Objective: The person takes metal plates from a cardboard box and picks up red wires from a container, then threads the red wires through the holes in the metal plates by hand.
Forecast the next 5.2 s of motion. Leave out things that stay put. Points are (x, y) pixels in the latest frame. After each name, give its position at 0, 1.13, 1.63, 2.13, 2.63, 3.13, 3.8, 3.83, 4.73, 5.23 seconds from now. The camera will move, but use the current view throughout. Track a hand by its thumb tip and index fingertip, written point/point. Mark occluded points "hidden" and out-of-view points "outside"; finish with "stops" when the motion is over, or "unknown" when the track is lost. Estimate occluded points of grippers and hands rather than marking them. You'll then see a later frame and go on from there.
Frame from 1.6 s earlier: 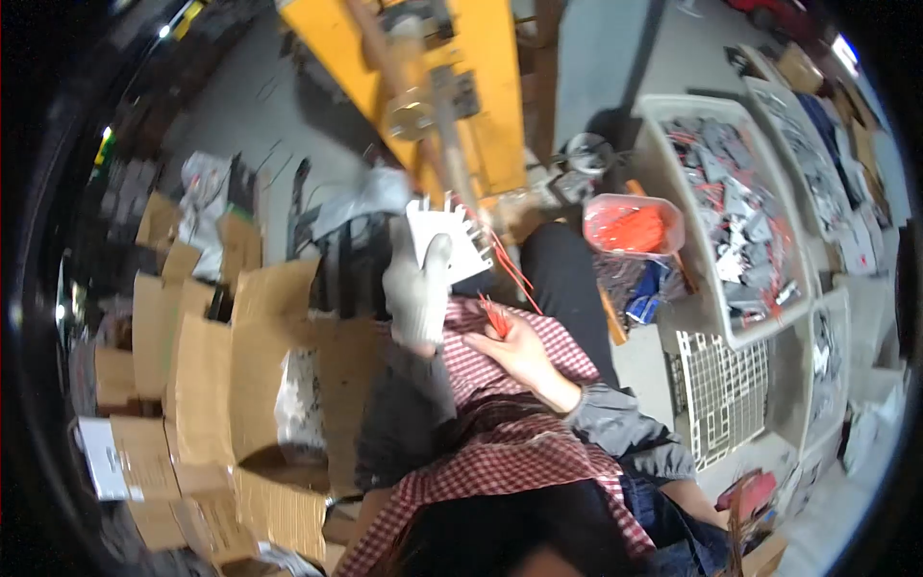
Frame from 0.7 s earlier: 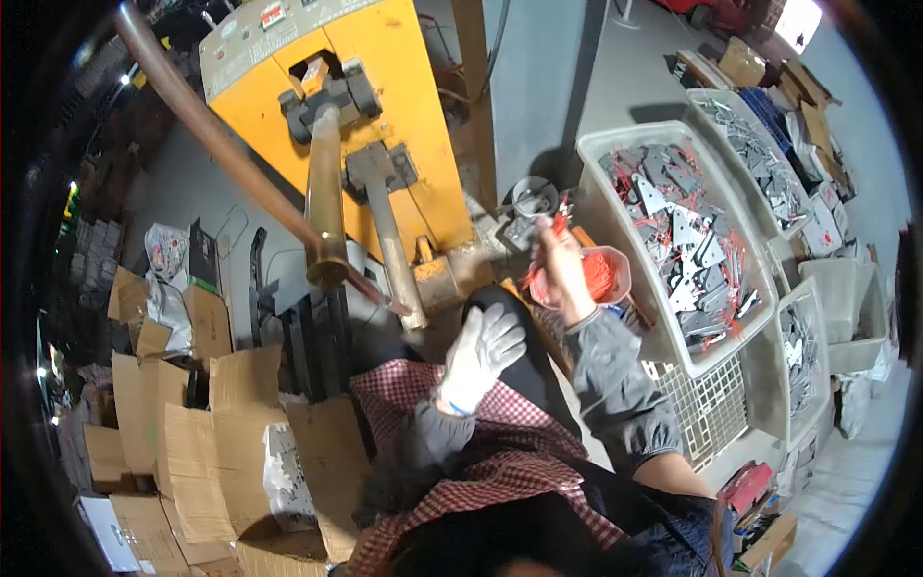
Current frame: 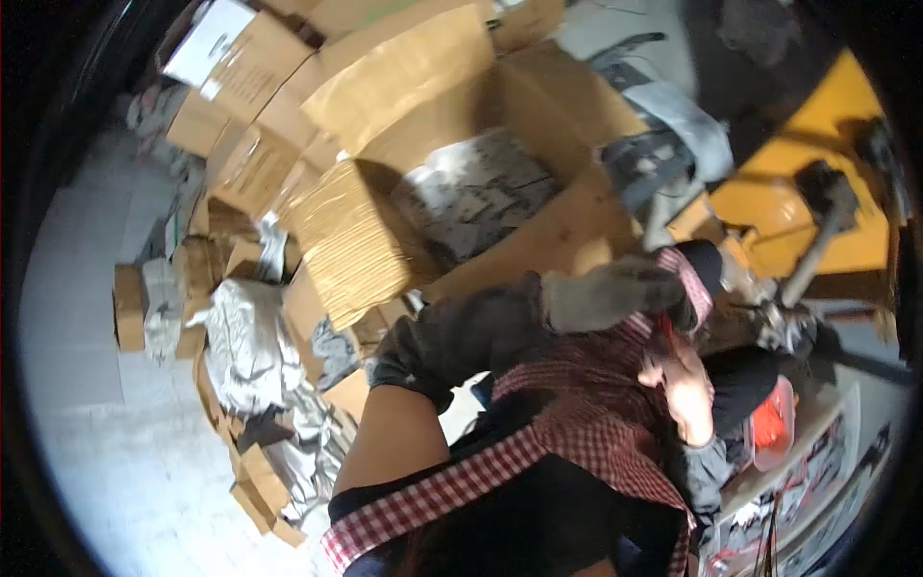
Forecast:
bundle of red wires: (665, 332) (669, 324) (673, 328) (677, 323) (681, 325) (679, 326) (703, 335) (703, 336) (664, 259) (765, 362)
fanned stack of metal plates: hidden hidden hidden hidden hidden hidden hidden hidden (470, 143) (720, 319)
left hand: (663, 291)/(675, 308) (517, 142)/(514, 133) (518, 140)/(513, 132) (533, 142)/(528, 135) (510, 141)/(508, 136) (545, 169)/(545, 167) (539, 174)/(526, 173) (541, 173)/(527, 172) (466, 154)/(498, 134) (686, 309)/(749, 282)
right hand: (660, 341)/(653, 364) (649, 332)/(643, 328) (658, 333)/(651, 330) (661, 327)/(653, 328) (665, 330)/(658, 329) (662, 329)/(652, 330) (687, 338)/(679, 341) (687, 338)/(679, 342) (644, 271)/(638, 260) (730, 346)/(767, 330)

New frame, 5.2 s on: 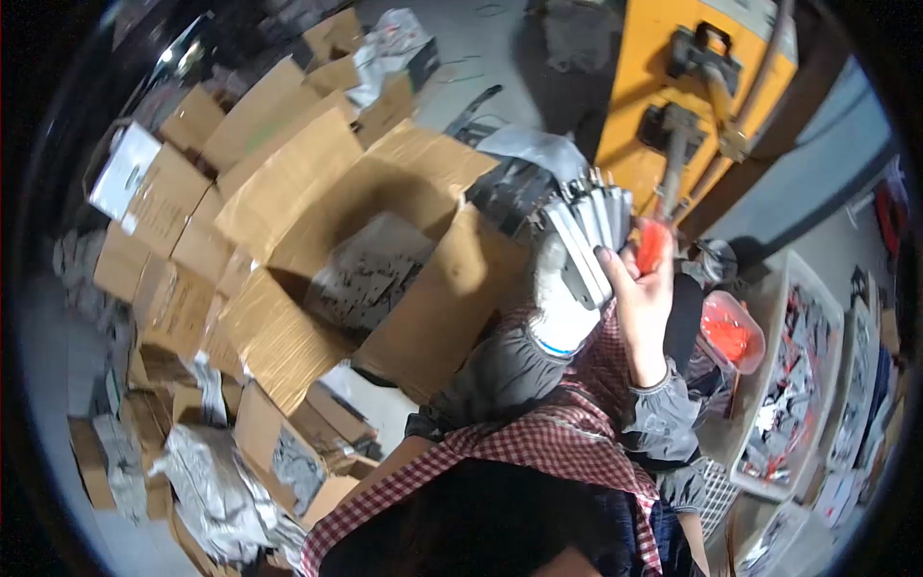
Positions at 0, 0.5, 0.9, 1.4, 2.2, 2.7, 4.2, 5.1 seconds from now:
bundle of red wires: (650, 245) (709, 230) (714, 228) (710, 230) (718, 227) (706, 224) (706, 219) (732, 231)
fanned stack of metal plates: (586, 235) (632, 208) (657, 196) (659, 197) (647, 213) (653, 208) (660, 204) (654, 212)
left hand: (546, 236)/(591, 195) (636, 225)/(641, 204) (667, 215)/(677, 202) (670, 207)/(672, 199) (650, 230)/(656, 213) (664, 226)/(669, 211) (669, 211)/(676, 197) (662, 222)/(663, 201)
right hand: (610, 252)/(636, 224) (698, 230)/(702, 221) (697, 225)/(698, 225) (695, 225)/(701, 225) (700, 222)/(704, 226) (691, 221)/(694, 224) (692, 216)/(696, 214) (726, 228)/(729, 229)

